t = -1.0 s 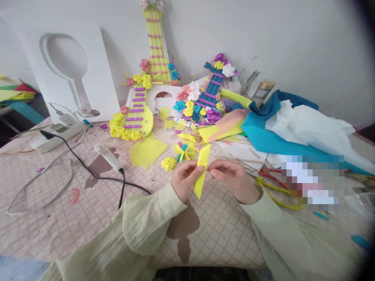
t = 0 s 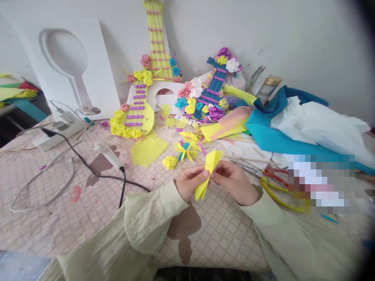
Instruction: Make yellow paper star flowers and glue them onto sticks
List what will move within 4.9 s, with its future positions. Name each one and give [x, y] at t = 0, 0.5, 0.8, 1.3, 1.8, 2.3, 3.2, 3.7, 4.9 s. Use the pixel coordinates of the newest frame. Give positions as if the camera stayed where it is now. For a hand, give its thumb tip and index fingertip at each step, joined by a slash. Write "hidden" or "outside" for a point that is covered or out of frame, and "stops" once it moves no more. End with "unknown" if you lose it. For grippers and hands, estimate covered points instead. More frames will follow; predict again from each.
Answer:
left hand: [210, 174]/[214, 169] [207, 171]/[211, 167] [209, 171]/[212, 166] [210, 171]/[210, 169] [209, 170]/[211, 172] [207, 168]/[206, 168] [205, 165]/[203, 166] [216, 184]/[211, 168] [207, 182]/[209, 155]
right hand: [208, 175]/[212, 176] [207, 175]/[206, 175] [211, 173]/[208, 173] [216, 167]/[216, 159] [216, 172]/[220, 170] [212, 190]/[208, 166] [215, 187]/[210, 161] [215, 174]/[211, 170] [213, 174]/[208, 172]

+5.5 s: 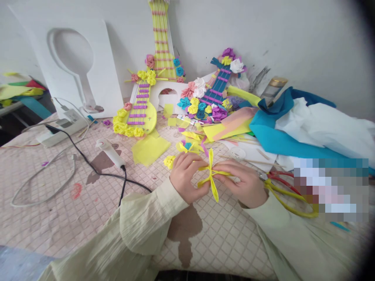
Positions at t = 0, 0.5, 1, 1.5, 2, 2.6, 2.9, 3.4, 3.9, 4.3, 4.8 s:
large yellow paper star flower: [211, 174] [208, 175] [211, 174] [211, 177] [211, 179] [211, 177] [212, 178] [208, 174] [229, 145] stops
left hand: [208, 181]/[210, 167] [205, 180]/[212, 170] [210, 177]/[211, 172] [209, 179]/[210, 176] [210, 181]/[209, 180] [209, 179]/[208, 178] [210, 180]/[210, 180] [206, 176]/[206, 173] [195, 163]/[194, 148] [172, 143]/[172, 135] [175, 147]/[178, 141]
right hand: [217, 175]/[212, 171] [215, 177]/[210, 173] [217, 176]/[212, 174] [215, 177]/[212, 176] [216, 177]/[211, 179] [215, 177]/[210, 176] [216, 177]/[211, 178] [212, 176]/[208, 171] [235, 149]/[235, 142] [218, 131]/[217, 128] [200, 126]/[199, 123]

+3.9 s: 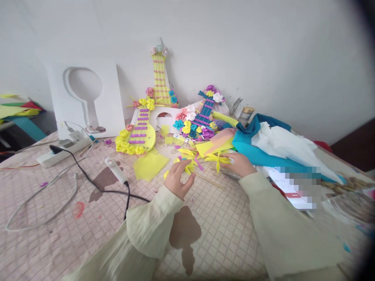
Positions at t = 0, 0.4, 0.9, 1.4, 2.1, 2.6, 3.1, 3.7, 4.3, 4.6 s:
small yellow paper star flower: [187, 152] [187, 152] [187, 152] [186, 152] [192, 168] [198, 177] [203, 179] stops
left hand: [193, 174]/[191, 162] [173, 159]/[173, 152] [176, 162]/[178, 157] [179, 164]/[183, 161] [197, 173]/[195, 169] [202, 178]/[200, 180] [208, 192]/[204, 181] [200, 188]/[201, 167] [199, 185]/[197, 169] [199, 185]/[200, 169]
right hand: [223, 162]/[223, 156] [208, 148]/[208, 145] [194, 144]/[192, 141] [191, 153]/[195, 154] [197, 174]/[199, 179] [204, 181]/[201, 175] [208, 181]/[204, 182] [206, 184]/[203, 184] stops

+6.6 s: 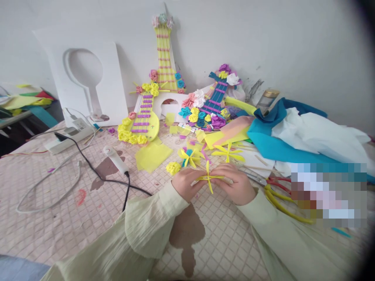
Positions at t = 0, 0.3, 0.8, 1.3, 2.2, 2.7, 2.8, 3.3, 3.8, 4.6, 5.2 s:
small yellow paper star flower: [209, 177] [208, 177] [209, 178] [211, 181] [205, 181] [206, 182] [206, 182] [207, 183] [205, 182] [204, 175] [196, 171]
wooden stick: hidden hidden hidden hidden hidden [220, 176] [219, 176] [231, 159] [231, 165] [233, 163] [229, 156]
left hand: [207, 180]/[208, 175] [207, 180]/[208, 177] [208, 181]/[209, 178] [208, 183]/[209, 181] [205, 191]/[203, 176] [187, 161]/[191, 160] [191, 165]/[195, 164] [203, 183]/[203, 179] [207, 185]/[205, 168] [212, 181]/[205, 175] [205, 177]/[204, 169]
right hand: [211, 180]/[210, 177] [211, 180]/[209, 175] [212, 180]/[208, 178] [214, 181]/[209, 183] [209, 186]/[207, 174] [227, 172]/[225, 169] [222, 177]/[218, 175] [231, 171]/[229, 170] [223, 180]/[228, 179] [216, 182]/[233, 178] [208, 178]/[213, 168]

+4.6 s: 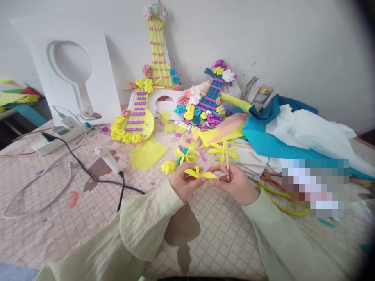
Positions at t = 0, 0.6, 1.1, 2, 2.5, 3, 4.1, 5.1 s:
large yellow paper star flower: [224, 151] [224, 151] [224, 151] [224, 151] [224, 151] hidden [203, 148] [203, 148]
small yellow paper star flower: [199, 174] [190, 171] [195, 176] [193, 169] [192, 167] [191, 167] [194, 171] [198, 177]
wooden stick: [227, 162] [222, 155] [223, 163] [213, 163] [216, 168] [216, 168] hidden hidden
left hand: [207, 179]/[200, 173] [200, 176]/[198, 167] [204, 183]/[198, 175] [199, 173]/[193, 169] [198, 171]/[192, 168] [198, 171]/[193, 167] [199, 171]/[194, 168] [203, 176]/[204, 172]
right hand: [211, 181]/[228, 175] [202, 177]/[207, 167] [203, 179]/[208, 175] [212, 164]/[211, 167] [254, 165]/[252, 166] unknown

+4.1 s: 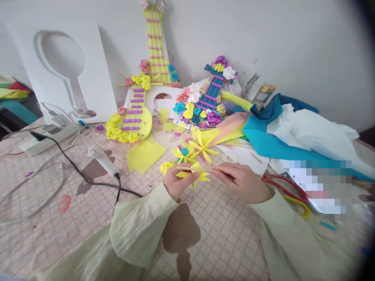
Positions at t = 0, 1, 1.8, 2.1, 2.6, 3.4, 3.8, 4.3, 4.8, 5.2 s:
small yellow paper star flower: [195, 175] [198, 181] [195, 184] [202, 184] [202, 182] [201, 183] [200, 180] stops
thin wooden stick: [199, 170] [198, 175] [200, 179] stops
left hand: [199, 174]/[194, 170] [204, 179]/[205, 175] [206, 185]/[208, 180] [203, 181]/[204, 178] [202, 182]/[203, 176] [202, 181]/[202, 178] [202, 180]/[201, 178] [204, 182]/[201, 172] [201, 181]/[201, 178] [201, 180]/[201, 177]
right hand: [216, 174]/[211, 173] [211, 179]/[205, 179] [208, 181]/[206, 178] [209, 180]/[206, 182] [208, 180]/[210, 183] [207, 180]/[206, 180] [207, 180]/[205, 178] [208, 179]/[206, 175] [207, 181]/[205, 174] [208, 180]/[211, 178]

